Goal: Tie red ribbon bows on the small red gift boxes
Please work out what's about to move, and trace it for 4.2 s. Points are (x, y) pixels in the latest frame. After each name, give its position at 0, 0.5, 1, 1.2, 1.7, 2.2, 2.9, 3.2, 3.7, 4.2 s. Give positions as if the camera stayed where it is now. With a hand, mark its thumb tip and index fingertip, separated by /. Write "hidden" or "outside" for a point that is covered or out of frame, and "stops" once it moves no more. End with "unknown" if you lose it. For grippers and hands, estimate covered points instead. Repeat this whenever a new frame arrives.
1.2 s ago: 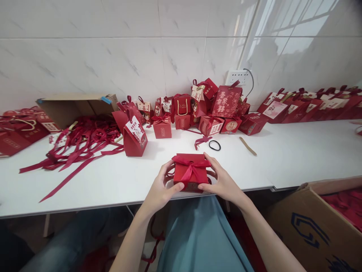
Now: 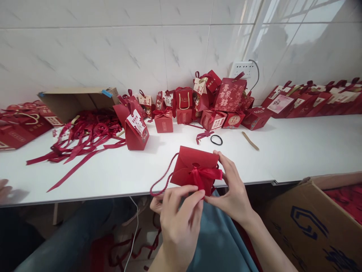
small red gift box with ribbon bow: (196, 171) (200, 180) (201, 182) (200, 182) (197, 192) (196, 196) (194, 196) (193, 204) (196, 198) (201, 190)
right hand: (200, 189)/(217, 152) (206, 200)/(229, 155) (206, 207)/(232, 156) (207, 206)/(228, 155) (208, 215)/(211, 162) (206, 219)/(207, 164) (205, 218)/(204, 166) (205, 232)/(203, 170) (208, 223)/(205, 168) (211, 211)/(211, 164)

